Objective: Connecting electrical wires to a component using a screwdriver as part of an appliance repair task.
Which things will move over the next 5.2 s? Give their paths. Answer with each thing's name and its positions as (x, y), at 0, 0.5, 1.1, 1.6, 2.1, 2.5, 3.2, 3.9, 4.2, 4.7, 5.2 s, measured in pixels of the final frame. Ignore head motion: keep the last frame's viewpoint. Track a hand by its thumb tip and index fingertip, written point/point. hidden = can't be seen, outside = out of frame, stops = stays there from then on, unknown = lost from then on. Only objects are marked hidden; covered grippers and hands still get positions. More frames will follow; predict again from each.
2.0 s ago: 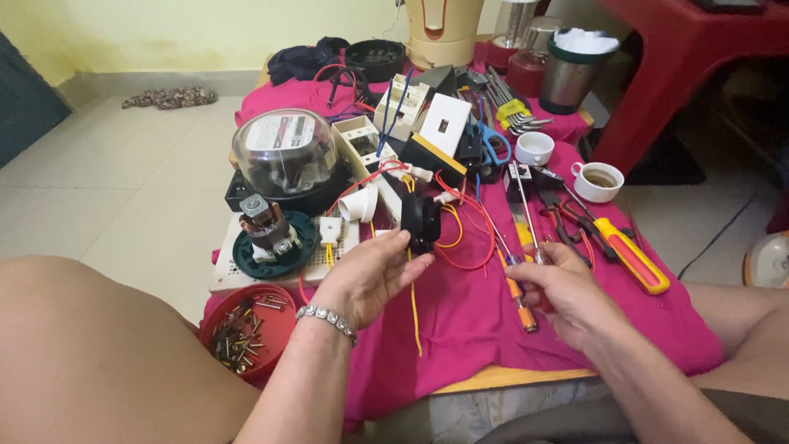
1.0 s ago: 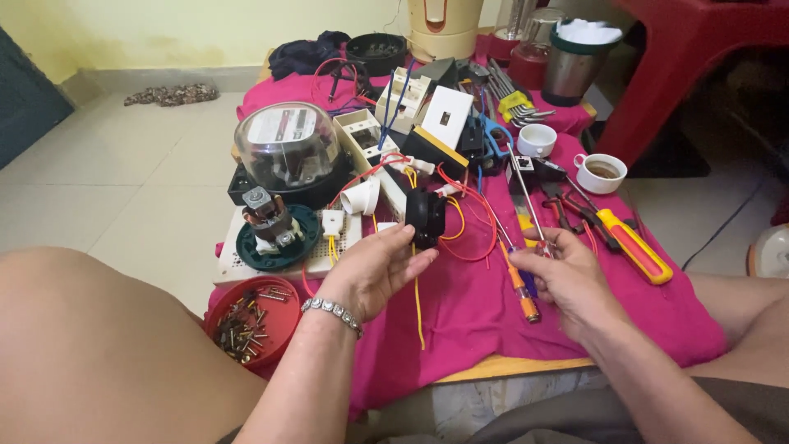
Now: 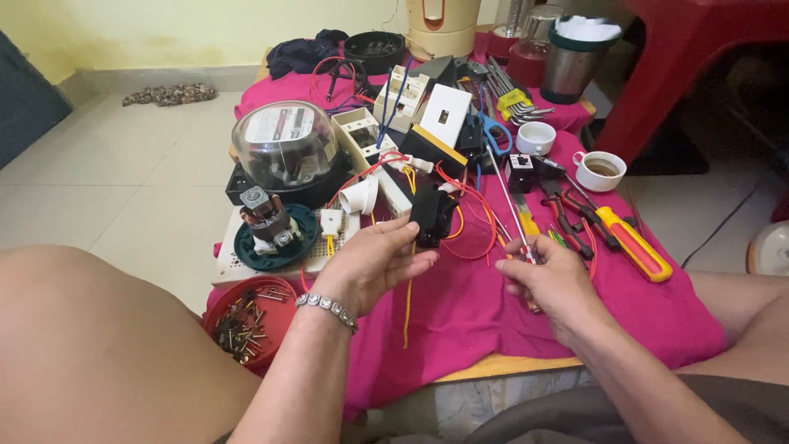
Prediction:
black plastic switch block: (433, 216) (456, 233) (458, 253) (444, 241) (441, 243) (439, 242) (437, 241) (436, 237) (431, 228) (434, 232) (434, 234)
long screwdriver with red handle: (523, 239) (524, 235) (516, 247) (480, 224) (475, 232) (475, 231) (472, 232) (468, 232) (478, 240) (509, 298) (511, 297)
short yellow wire: (409, 297) (409, 309) (381, 303) (361, 299) (387, 276) (408, 257) hidden hidden hidden hidden hidden
left hand: (412, 222)/(415, 217) (436, 240)/(432, 229) (440, 261)/(444, 248) (428, 252)/(430, 247) (417, 264)/(421, 239) (401, 257)/(398, 235) (406, 254)/(416, 237) (404, 249)/(418, 228) (403, 246)/(412, 230) (400, 249)/(408, 238) (402, 246)/(408, 237)
right hand: (503, 269)/(508, 250) (506, 225)/(507, 241) (478, 255)/(496, 255) (462, 253)/(469, 239) (464, 250)/(467, 243) (464, 247)/(466, 242) (463, 248)/(467, 240) (459, 244)/(462, 235) (477, 259)/(473, 243) (524, 324)/(514, 302) (524, 320)/(516, 300)

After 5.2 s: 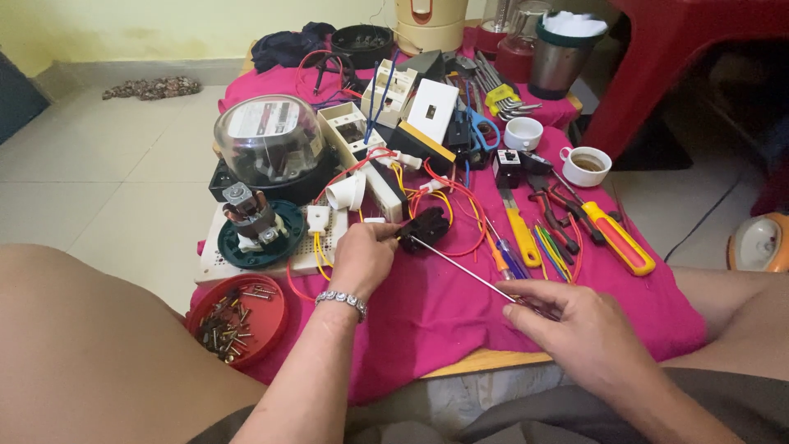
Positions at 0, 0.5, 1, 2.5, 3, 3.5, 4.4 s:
long screwdriver with red handle: (499, 292) (502, 296) (500, 305) (497, 302) (496, 311) (494, 313) (494, 317)
right hand: (512, 314)/(505, 295) (515, 322)/(508, 299) (510, 320)/(498, 307) (508, 317)/(497, 303) (516, 310)/(495, 315) (506, 325)/(497, 330) (497, 330)/(493, 330)

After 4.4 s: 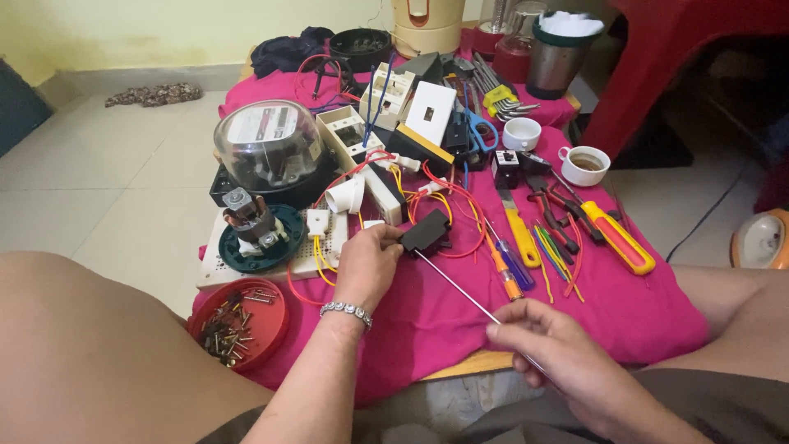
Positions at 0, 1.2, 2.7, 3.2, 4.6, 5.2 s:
right hand: (495, 331)/(492, 331) (493, 336)/(484, 328) (503, 334)/(504, 322) (500, 334)/(491, 328) (514, 319)/(493, 330) (511, 326)/(491, 321)

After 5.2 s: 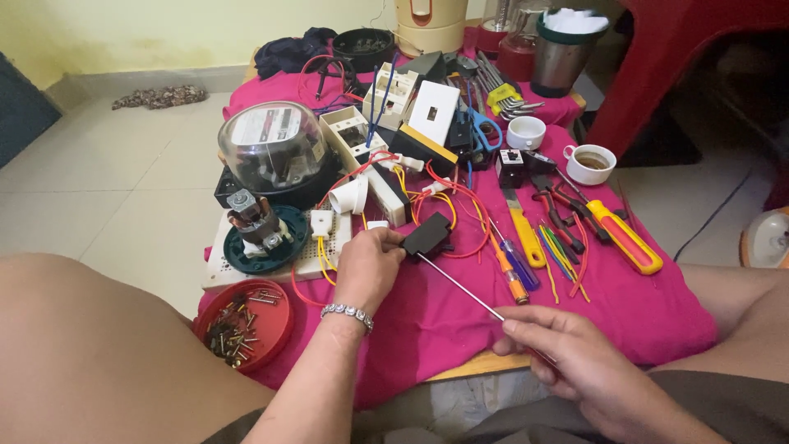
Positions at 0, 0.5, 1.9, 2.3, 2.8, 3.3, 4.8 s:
black plastic switch block: (427, 237) (426, 236) (427, 237) (427, 236) (425, 236) (422, 234) (462, 252)
long screwdriver with red handle: (499, 317) (499, 318) (506, 318) (505, 320) (504, 320) (499, 305) (546, 234)
left hand: (396, 256)/(401, 243) (396, 256)/(402, 245) (396, 254)/(402, 245) (395, 255)/(401, 245) (395, 254)/(401, 245) (392, 249)/(398, 236) (426, 264)/(434, 253)
right hand: (515, 327)/(495, 322) (503, 342)/(503, 323) (515, 310)/(502, 339) (516, 310)/(487, 319) (517, 310)/(484, 317) (516, 311)/(486, 314) (519, 233)/(524, 235)

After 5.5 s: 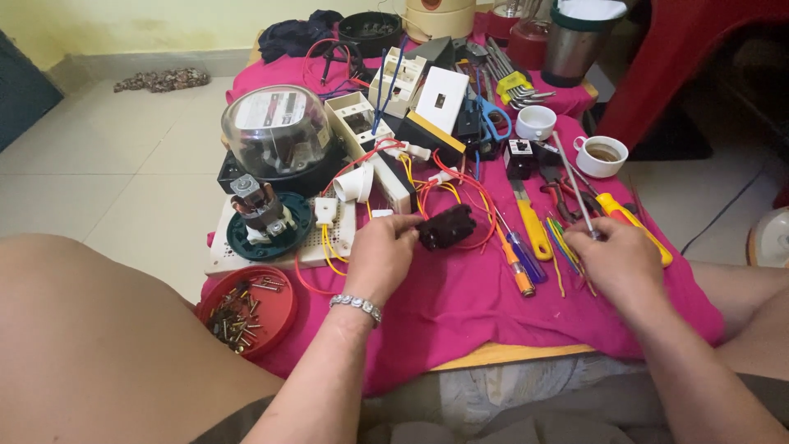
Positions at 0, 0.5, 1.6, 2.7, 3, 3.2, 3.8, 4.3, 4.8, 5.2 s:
long screwdriver with red handle: (587, 220) (568, 247) (491, 246) (478, 251) (472, 252) (477, 248) (478, 251) (482, 246) (495, 237) (490, 225)
short yellow wire: hidden (407, 234) (472, 260) (461, 268) (453, 271) (461, 268) (461, 271) (464, 268) (414, 261) (363, 276)
left hand: (411, 236)/(417, 223) (413, 238)/(415, 219) (441, 215)/(441, 214) (430, 216)/(437, 213) (429, 218)/(436, 212) (435, 214)/(443, 209) (436, 218)/(440, 211) (449, 219)/(447, 216) (412, 215)/(414, 211) (428, 235)/(430, 232)
right hand: (573, 235)/(576, 237) (555, 266)/(576, 264) (483, 278)/(480, 270) (468, 272)/(463, 277) (462, 275)/(455, 278) (468, 272)/(463, 281) (468, 273)/(463, 281) (464, 272)/(462, 274) (475, 260)/(479, 256) (473, 241)/(470, 212)

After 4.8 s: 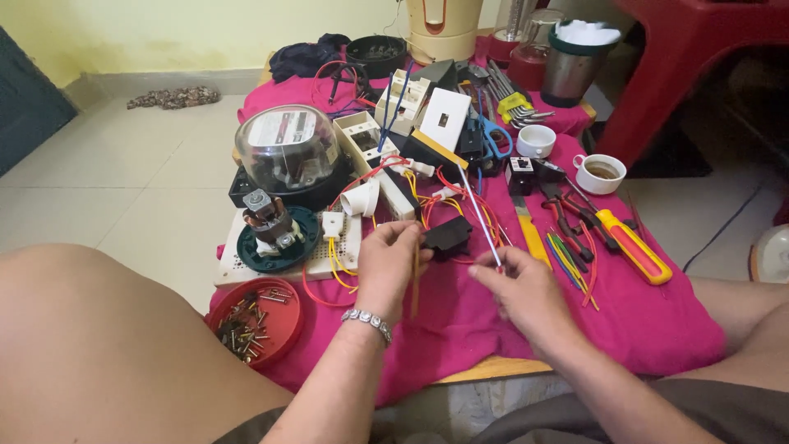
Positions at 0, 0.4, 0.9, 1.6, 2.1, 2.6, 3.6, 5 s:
black plastic switch block: (449, 237) (449, 237) (455, 246) (456, 250) (461, 247) (488, 231) (469, 246) (420, 222)
long screwdriver with red handle: (494, 252) (490, 240) (504, 242) (496, 245) (488, 236) (523, 231) (505, 232) (491, 306)
short yellow wire: (415, 274) (366, 288) (365, 298) (363, 298) (365, 296) (443, 245) (425, 310) (399, 288)
left hand: (414, 229)/(416, 225) (429, 249)/(432, 246) (432, 253)/(435, 252) (432, 249)/(430, 249) (435, 244)/(436, 243) (455, 248)/(463, 235) (444, 226)/(446, 248) (390, 219)/(401, 226)
right hand: (475, 273)/(479, 270) (473, 255)/(471, 227) (481, 243)/(487, 225) (474, 255)/(475, 233) (465, 254)/(477, 224) (506, 218)/(508, 220) (485, 221)/(487, 230) (501, 315)/(482, 307)

